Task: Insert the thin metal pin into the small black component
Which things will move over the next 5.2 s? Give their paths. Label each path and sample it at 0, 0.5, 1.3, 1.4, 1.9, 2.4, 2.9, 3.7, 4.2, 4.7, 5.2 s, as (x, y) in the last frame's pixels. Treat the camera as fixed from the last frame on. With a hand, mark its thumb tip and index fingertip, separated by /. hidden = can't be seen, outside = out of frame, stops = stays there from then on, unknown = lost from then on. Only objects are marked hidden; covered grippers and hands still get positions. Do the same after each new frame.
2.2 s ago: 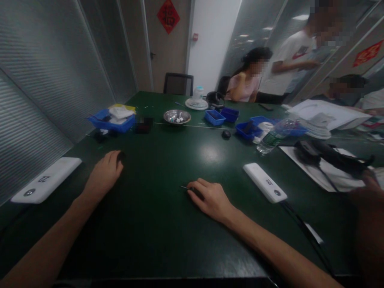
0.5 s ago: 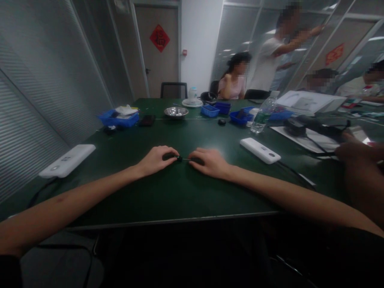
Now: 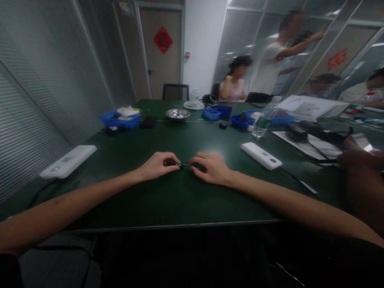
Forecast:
small black component: (180, 166) (181, 169) (179, 171) (177, 171) (139, 139) (139, 139) (140, 138) (140, 139) (178, 169) stops
left hand: (179, 168)/(180, 166) (181, 170)/(184, 167) (176, 173)/(182, 171) (173, 171)/(178, 170) (137, 142)/(137, 137) (135, 137)/(132, 136) (137, 136)/(138, 133) (140, 140)/(140, 137) (176, 170)/(178, 166) (178, 173)/(178, 169) (178, 174)/(178, 170)

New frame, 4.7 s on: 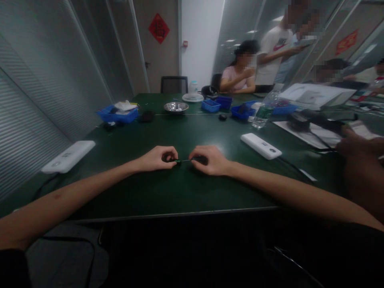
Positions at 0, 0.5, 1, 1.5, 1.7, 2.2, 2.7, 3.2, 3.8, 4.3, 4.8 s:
small black component: (178, 162) (178, 163) (177, 163) (178, 163) (177, 163) (175, 161) (178, 161) (160, 142) (120, 130) stops
thin metal pin tool: (188, 160) (188, 162) (187, 161) (186, 161) (185, 161) (187, 156) (193, 149) stops
left hand: (177, 165)/(176, 162) (177, 166)/(177, 162) (176, 166)/(177, 163) (177, 163)/(180, 163) (177, 163)/(180, 164) (177, 168)/(184, 157) (179, 166)/(183, 163) (161, 145)/(164, 142) (122, 134)/(119, 131) (117, 133)/(114, 132) (116, 128)/(114, 127)
right hand: (194, 163)/(190, 161) (193, 165)/(190, 163) (193, 164)/(189, 162) (192, 165)/(188, 162) (191, 166)/(187, 162) (191, 159)/(188, 156) (194, 151)/(193, 150) stops

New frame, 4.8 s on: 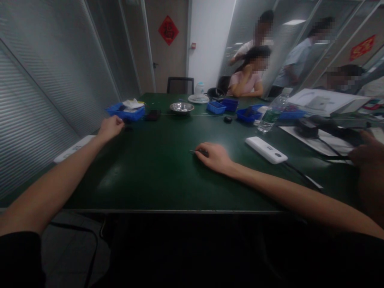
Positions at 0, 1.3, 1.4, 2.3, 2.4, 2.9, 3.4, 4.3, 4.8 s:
small black component: (128, 130) (129, 128) (129, 127) (181, 161) (182, 162) (183, 163) (183, 163) (191, 183) (136, 128)
thin metal pin tool: (196, 151) (194, 151) (194, 152) (192, 160) (192, 161) (191, 161) (190, 165) (197, 147) (196, 149)
left hand: (124, 125)/(121, 124) (131, 130)/(129, 127) (131, 129)/(129, 127) (183, 166)/(184, 161) (183, 166)/(184, 161) (183, 166)/(186, 164) (183, 166)/(187, 163) (184, 190)/(195, 191) (139, 131)/(138, 128)
right hand: (197, 154)/(196, 153) (197, 154)/(196, 153) (197, 154)/(196, 153) (197, 163)/(195, 160) (197, 165)/(194, 161) (195, 165)/(192, 162) (194, 171)/(190, 167) (202, 152)/(199, 150) (201, 154)/(199, 152)

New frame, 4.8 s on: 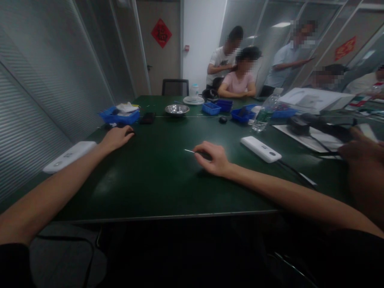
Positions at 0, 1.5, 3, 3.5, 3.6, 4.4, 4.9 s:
small black component: (131, 131) (130, 133) (178, 163) (179, 163) stops
thin metal pin tool: (191, 151) (190, 153) (187, 161) stops
left hand: (134, 135)/(133, 131) (129, 130)/(127, 129) (178, 164)/(180, 162) (178, 163)/(181, 163) (178, 164)/(180, 163) (180, 165)/(182, 163) (181, 168)/(183, 164)
right hand: (196, 157)/(195, 154) (195, 158)/(193, 156) (191, 165)/(190, 162) (191, 166)/(190, 162) (191, 166)/(190, 162) (190, 169)/(187, 164) (188, 170)/(185, 165)

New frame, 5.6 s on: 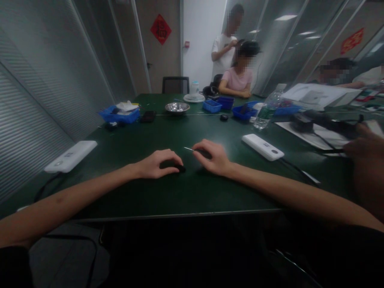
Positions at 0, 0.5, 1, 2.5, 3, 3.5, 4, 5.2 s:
small black component: (180, 168) (151, 139) hidden (123, 131) (123, 131) (123, 131) (128, 131) (176, 161)
thin metal pin tool: (191, 149) (188, 151) (189, 153) (188, 155) (187, 155) (188, 157) (187, 156) (185, 159)
left hand: (177, 170)/(182, 166) (152, 144)/(154, 139) unknown
right hand: (195, 154)/(193, 152) (194, 157)/(192, 154) (194, 158)/(191, 155) (193, 160)/(191, 156) (193, 160)/(190, 157) (193, 160)/(190, 157) (191, 161)/(189, 157) (190, 164)/(187, 159)

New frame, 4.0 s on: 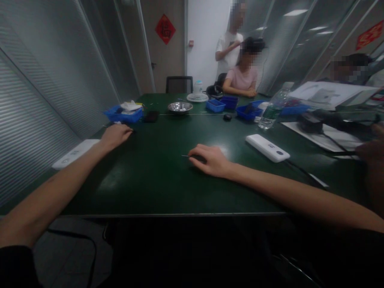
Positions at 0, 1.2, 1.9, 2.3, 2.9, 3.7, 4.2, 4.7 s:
small black component: (131, 130) (178, 160) (179, 161) (180, 162) (181, 164) (177, 164) (139, 133) (133, 134)
left hand: (132, 133)/(133, 132) (176, 161)/(178, 159) (178, 163)/(179, 160) (178, 163)/(180, 160) (182, 167)/(185, 162) (176, 167)/(180, 165) (142, 136)/(141, 134) (128, 138)/(125, 137)
right hand: (192, 161)/(190, 157) (191, 164)/(189, 159) (191, 166)/(188, 161) (191, 166)/(187, 161) (189, 169)/(185, 163) (193, 158)/(192, 154) stops

